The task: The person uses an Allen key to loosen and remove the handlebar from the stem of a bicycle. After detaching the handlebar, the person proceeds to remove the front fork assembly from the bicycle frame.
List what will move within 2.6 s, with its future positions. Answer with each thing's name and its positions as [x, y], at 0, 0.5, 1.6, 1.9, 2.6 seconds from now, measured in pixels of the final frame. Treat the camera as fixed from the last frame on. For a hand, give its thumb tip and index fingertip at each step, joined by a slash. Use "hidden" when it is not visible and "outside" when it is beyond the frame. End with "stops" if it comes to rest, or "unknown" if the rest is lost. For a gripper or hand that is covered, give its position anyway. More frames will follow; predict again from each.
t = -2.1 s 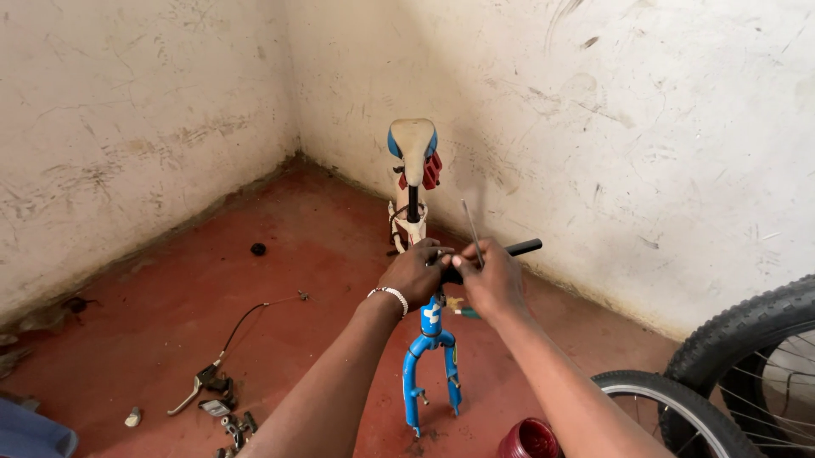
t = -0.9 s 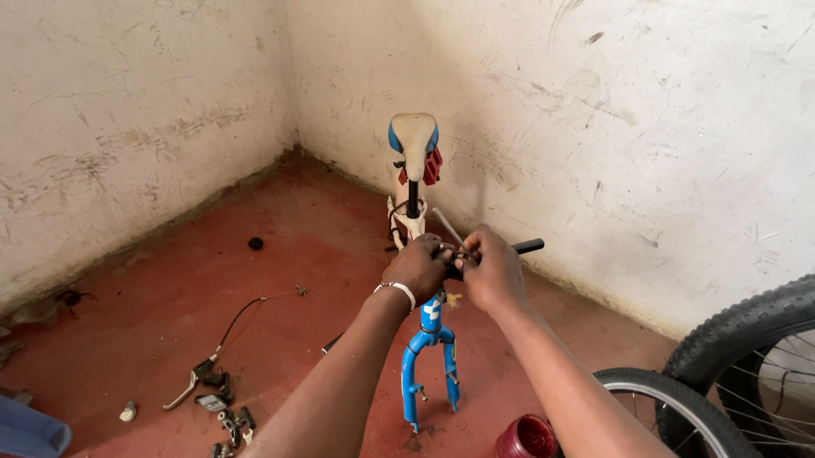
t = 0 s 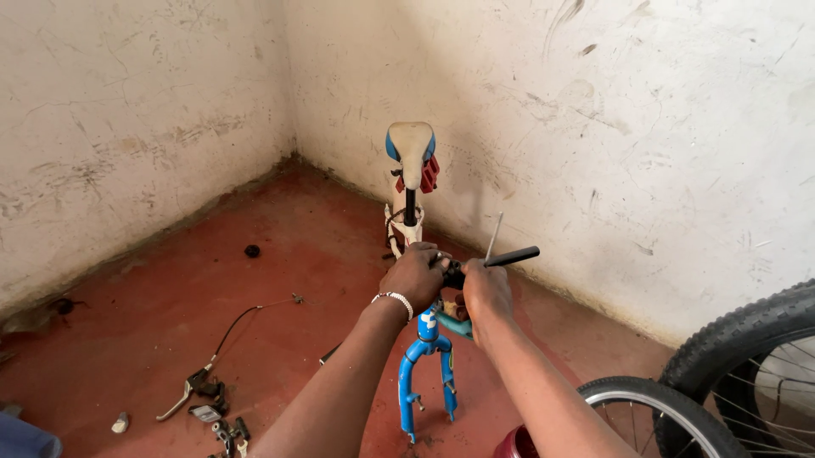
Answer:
teal T-handle Allen key: [486, 261] [484, 270] [479, 281] [482, 280] [474, 298]
black handlebar: [444, 275] [447, 274] [443, 275] [443, 277] [437, 293]
right hand: [464, 264]/[484, 269] [457, 260]/[466, 271] [450, 249]/[443, 263] [450, 257]/[441, 270] [447, 266]/[446, 284]

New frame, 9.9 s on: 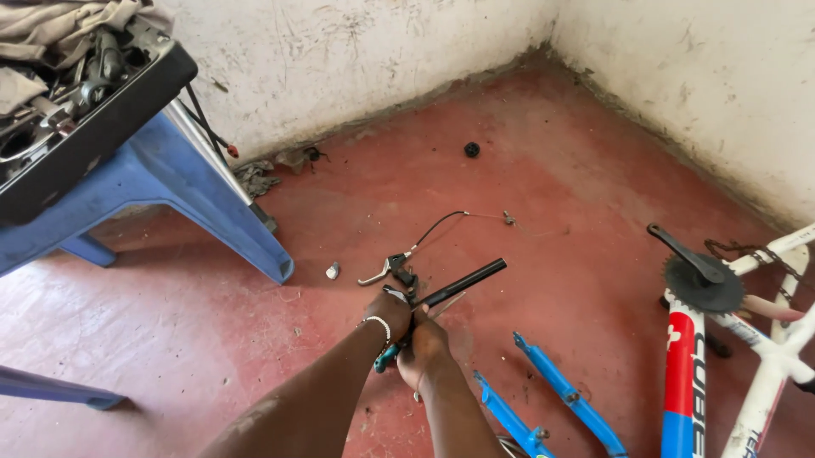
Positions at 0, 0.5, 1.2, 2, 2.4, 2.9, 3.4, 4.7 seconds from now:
teal T-handle Allen key: [430, 318] [443, 317] outside outside outside outside outside outside
black handlebar: [402, 328] [380, 318] [495, 347] stops
blue and white bicycle frame with fork and saddle: [726, 363] [726, 363] [715, 381] [697, 398] [780, 371] outside [763, 271] [806, 265]
left hand: [418, 305]/[403, 317] [393, 295]/[394, 300] [639, 436]/[613, 429] outside outside [794, 355]/outside [697, 369]/[779, 434] [743, 429]/[702, 354]
right hand: [419, 301]/[402, 302] [418, 311]/[412, 311] outside outside outside outside outside outside

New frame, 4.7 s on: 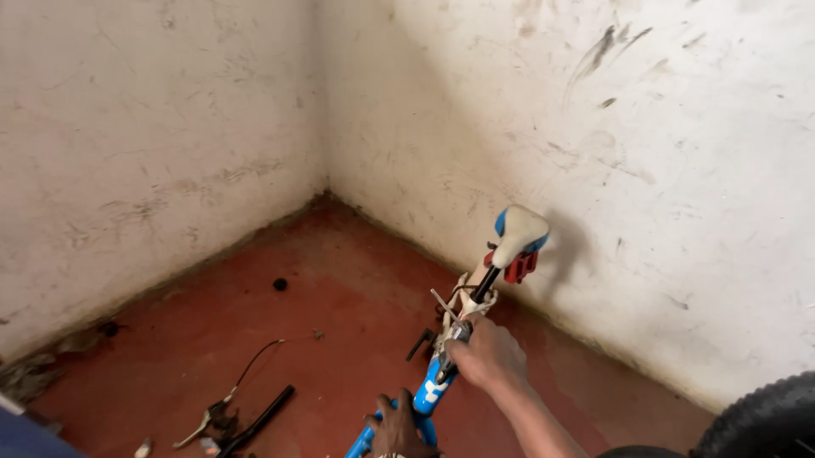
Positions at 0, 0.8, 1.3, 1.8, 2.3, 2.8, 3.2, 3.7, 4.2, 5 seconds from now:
teal T-handle Allen key: [450, 316] [476, 314] [497, 354] [479, 333] [454, 345] [445, 351] [470, 347] [474, 303] [470, 306] [441, 299]
blue and white bicycle frame with fork and saddle: [452, 333] [478, 334] [492, 358] [482, 352] [468, 336] [464, 350] [463, 357] [455, 364] [453, 367] [459, 363]
left hand: [430, 446]/[407, 408] outside/[428, 410] outside/[448, 439] [484, 436]/[442, 438] [455, 438]/[418, 433] [442, 384]/[420, 350] [462, 380]/[446, 343] [468, 383]/[454, 338] [474, 384]/[450, 338] [473, 380]/[442, 338]
right hand: [451, 349]/[461, 331] [463, 338]/[478, 319] [505, 377]/[515, 341] [474, 356]/[487, 355] [413, 369]/[437, 354] [412, 366]/[436, 342] [464, 359]/[463, 353] [472, 284]/[468, 271] [463, 311]/[470, 292] [441, 316]/[437, 300]

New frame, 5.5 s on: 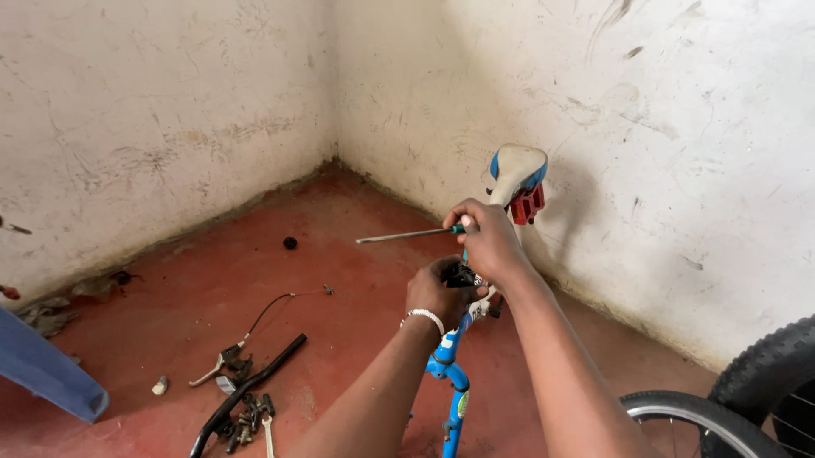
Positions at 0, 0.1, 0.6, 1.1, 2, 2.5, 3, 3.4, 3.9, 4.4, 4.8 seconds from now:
teal T-handle Allen key: [441, 230] [442, 234] [481, 223] [444, 223] [470, 222] [445, 235] [467, 237] [488, 231] [515, 181] [500, 181] [483, 182]
left hand: [490, 293]/[462, 261] [488, 290]/[462, 259] [489, 289]/[463, 255] [493, 287]/[464, 262] [481, 285]/[471, 263] [482, 284]/[473, 262] [481, 285]/[473, 265] [481, 287]/[460, 256] [480, 294]/[478, 255] stops
right hand: [465, 218]/[444, 222] [464, 220]/[449, 224] [494, 238]/[487, 211] [472, 210]/[453, 205] [455, 216]/[475, 229] [478, 224]/[467, 218] [465, 216]/[473, 222] [497, 246]/[498, 244] [511, 179]/[502, 188] [488, 190]/[486, 193] [470, 220]/[475, 216]

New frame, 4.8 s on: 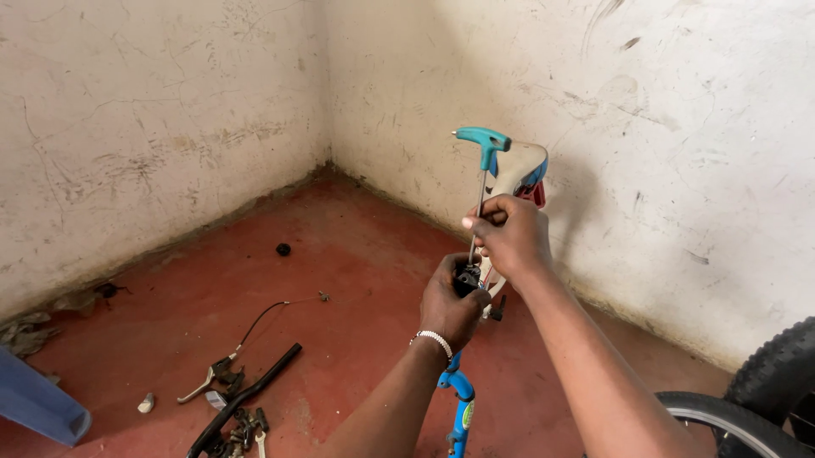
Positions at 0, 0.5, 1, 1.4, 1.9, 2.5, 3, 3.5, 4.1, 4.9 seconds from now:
teal T-handle Allen key: [484, 178] [486, 179] [480, 178] [459, 180] [507, 177] [464, 236] [477, 234] [467, 234] [473, 232] [457, 214]
round stem top cap with bolt: [470, 270] [470, 270] [470, 270] [470, 270] [470, 270] [469, 270] [467, 270] [472, 267] [472, 261] [449, 244]
left hand: [486, 300]/[479, 261] [486, 300]/[479, 260] [484, 301]/[476, 258] [485, 301]/[476, 262] [484, 302]/[473, 250] [489, 302]/[470, 272] [490, 300]/[465, 269] [502, 293]/[471, 266] [493, 284]/[466, 255] [460, 242]/[447, 234]
right hand: [472, 219]/[476, 215] [473, 223]/[472, 218] [471, 227]/[463, 208] [463, 233]/[458, 224] [486, 221]/[483, 211] [458, 261]/[466, 253] [456, 257]/[474, 255] [474, 253]/[476, 251] [475, 248]/[476, 255] [460, 227]/[462, 245]

